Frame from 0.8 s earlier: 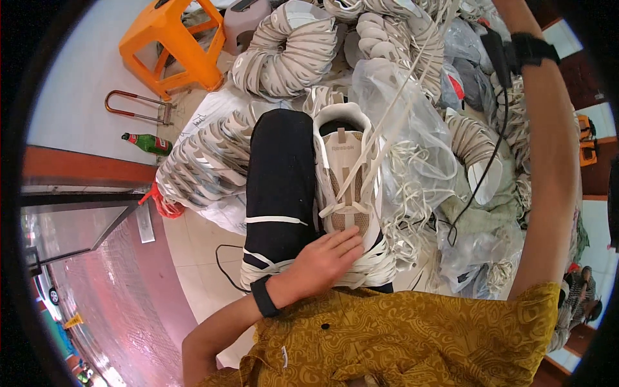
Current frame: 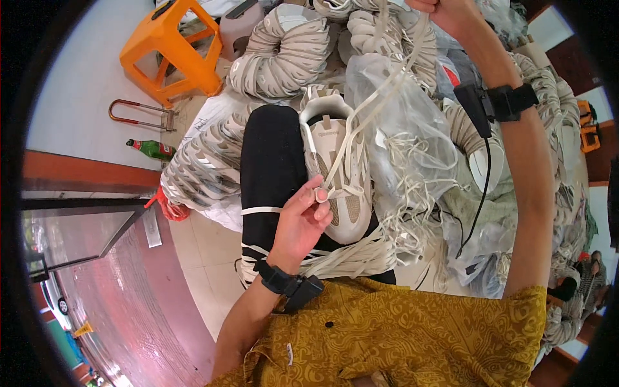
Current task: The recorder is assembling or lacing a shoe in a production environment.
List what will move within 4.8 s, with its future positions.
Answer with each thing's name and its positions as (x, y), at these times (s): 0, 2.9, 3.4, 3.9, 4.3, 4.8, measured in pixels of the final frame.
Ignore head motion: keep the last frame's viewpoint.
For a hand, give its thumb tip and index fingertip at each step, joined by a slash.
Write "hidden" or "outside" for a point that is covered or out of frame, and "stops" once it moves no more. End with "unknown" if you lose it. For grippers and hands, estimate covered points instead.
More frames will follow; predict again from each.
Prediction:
flat cream shoelace: (353, 135) (332, 187) (336, 182) (337, 179) (333, 185) (325, 186)
left hand: (311, 192)/(318, 177) (184, 165)/(181, 176) (43, 214)/(38, 198) (42, 213)/(42, 200) (303, 171)/(305, 166) (309, 182)/(306, 183)

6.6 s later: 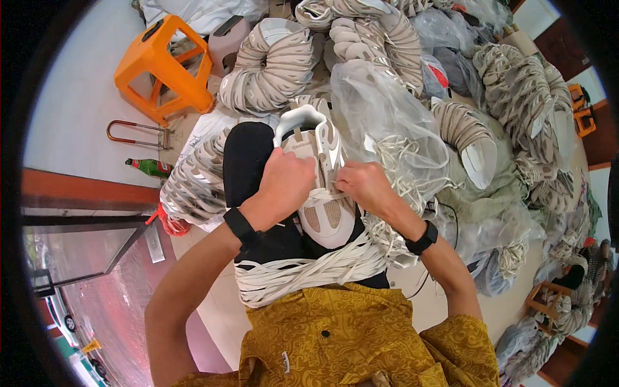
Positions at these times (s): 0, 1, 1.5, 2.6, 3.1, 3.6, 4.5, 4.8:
beige and white sneaker upper: (319, 178) (316, 180) (317, 180) (336, 187) (337, 187) (336, 186) (336, 178) (334, 177)
flat cream shoelace: (324, 194) (329, 192) (326, 190) (300, 168) (316, 188) (321, 186) (328, 177) (330, 179)
left hand: (310, 178)/(306, 176) (323, 180)/(321, 179) (317, 175)/(313, 175) (89, 207)/(86, 197) (296, 209)/(301, 196) (297, 195)/(297, 189) (308, 190)/(313, 182) (311, 192)/(313, 188)
right hand: (340, 185)/(345, 185) (341, 185)/(338, 172) (345, 184)/(339, 173) (549, 102)/(547, 101) (336, 193)/(331, 182) (340, 186)/(340, 178) (343, 178)/(343, 168) (340, 181)/(343, 173)

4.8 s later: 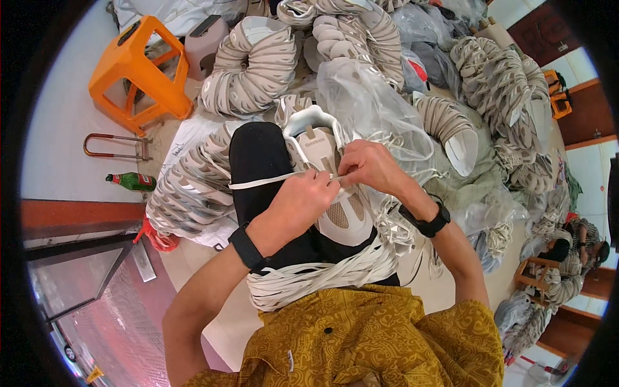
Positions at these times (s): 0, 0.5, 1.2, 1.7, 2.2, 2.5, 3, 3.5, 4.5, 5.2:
flat cream shoelace: (338, 181) (329, 179) (326, 183) (322, 184) (318, 185) (318, 182) (323, 182) (318, 185) (322, 183) (306, 164)
left hand: (321, 195)/(323, 191) (304, 197)/(307, 194) (277, 179)/(274, 180) (210, 185)/(210, 181) (237, 175)/(236, 170) (197, 174)/(201, 166) (207, 186)/(211, 171) (128, 167)/(123, 153) (76, 243)/(72, 235) (63, 294)/(60, 291)
right hand: (347, 182)/(348, 173) (347, 172)/(355, 171) (350, 158)/(341, 153) (359, 141)/(357, 136) (339, 185)/(337, 182) (338, 184)/(336, 181) (355, 160)/(351, 139) (361, 139)/(356, 134) (432, 84)/(423, 83) (574, 108)/(571, 101)

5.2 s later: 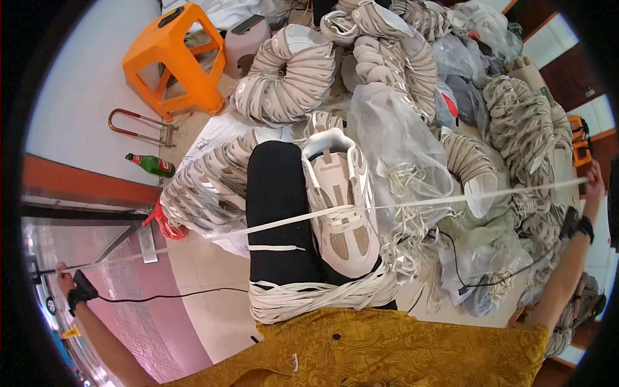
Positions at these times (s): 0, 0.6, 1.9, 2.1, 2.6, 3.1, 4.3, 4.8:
flat cream shoelace: (341, 212) (339, 210) (331, 223) (335, 219) (341, 218) (343, 216) (338, 208) (336, 210)
left hand: (61, 256)/(58, 252) (291, 195)/(292, 193) (316, 217)/(316, 212) (315, 213)/(307, 211) (332, 206)/(331, 206) (340, 201)/(340, 200) (100, 216)/(101, 203) (303, 224)/(306, 215)
right hand: (594, 163)/(592, 155) (365, 189)/(361, 189) (343, 219)/(340, 220) (358, 210)/(357, 207) (356, 206)/(359, 204) (358, 208)/(356, 202) (534, 141)/(530, 139) (364, 198)/(360, 188)

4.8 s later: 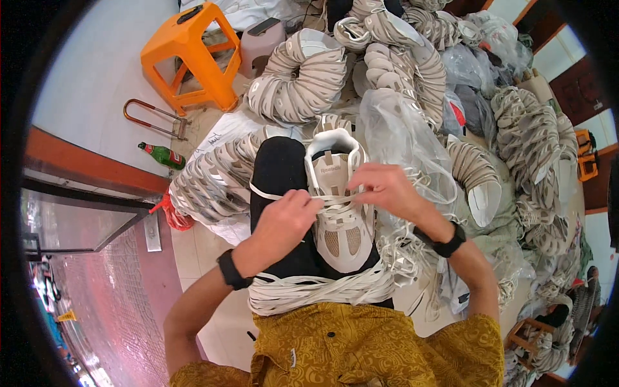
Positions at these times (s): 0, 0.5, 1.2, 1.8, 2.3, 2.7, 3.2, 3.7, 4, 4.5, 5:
flat cream shoelace: (338, 205) (340, 201) (334, 203) (338, 201) (339, 201) (339, 201) (337, 205) (324, 209) (326, 211) (335, 211) (339, 210)
left hand: (306, 217)/(309, 208) (308, 207)/(306, 207) (251, 179)/(253, 176) (203, 158)/(216, 145) (159, 177)/(161, 169) (87, 208)/(86, 203) (167, 170)/(175, 162) (307, 197)/(308, 194) (311, 203)/(311, 199) (312, 206)/(311, 199) (326, 198)/(323, 199)
right hand: (366, 195)/(362, 185) (366, 184)/(363, 184) (370, 191)/(369, 191) (393, 181)/(389, 181) (502, 140)/(501, 134) (570, 170)/(567, 164) (488, 142)/(482, 138) (329, 208)/(330, 206) (334, 204)/(335, 209) (360, 197)/(359, 200) (362, 197)/(362, 197)

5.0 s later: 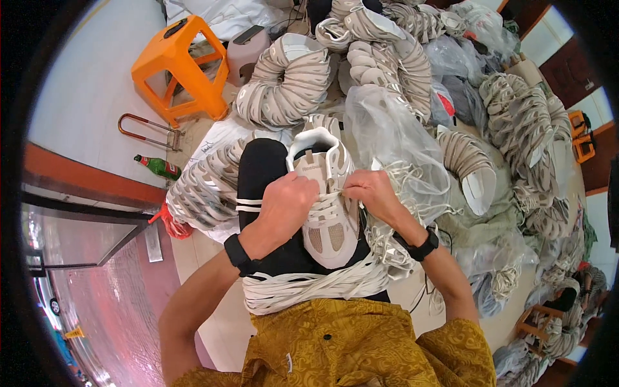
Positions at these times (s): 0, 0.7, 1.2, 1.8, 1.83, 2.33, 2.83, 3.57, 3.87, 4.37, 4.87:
flat cream shoelace: (325, 204) (331, 207) (330, 206) (310, 205) (307, 205) (323, 191) (324, 196) (324, 197) (323, 197) (321, 198) (324, 189)
left hand: (311, 193)/(308, 194) (330, 186)/(332, 188) (329, 189)/(327, 190) (287, 194)/(295, 199) (276, 186)/(285, 189) (103, 200)/(106, 192) (300, 205)/(305, 196) (306, 200)/(308, 193) (305, 195)/(302, 194) (306, 187)/(306, 184) (300, 199)/(305, 188)
right hand: (347, 190)/(347, 190) (348, 194)/(352, 193) (347, 192)/(346, 188) (314, 214)/(308, 205) (317, 211)/(313, 203) (520, 122)/(516, 122) (348, 180)/(342, 171) (331, 181)/(323, 172) (329, 183)/(321, 175) (317, 179)/(310, 170) (346, 168)/(335, 159)

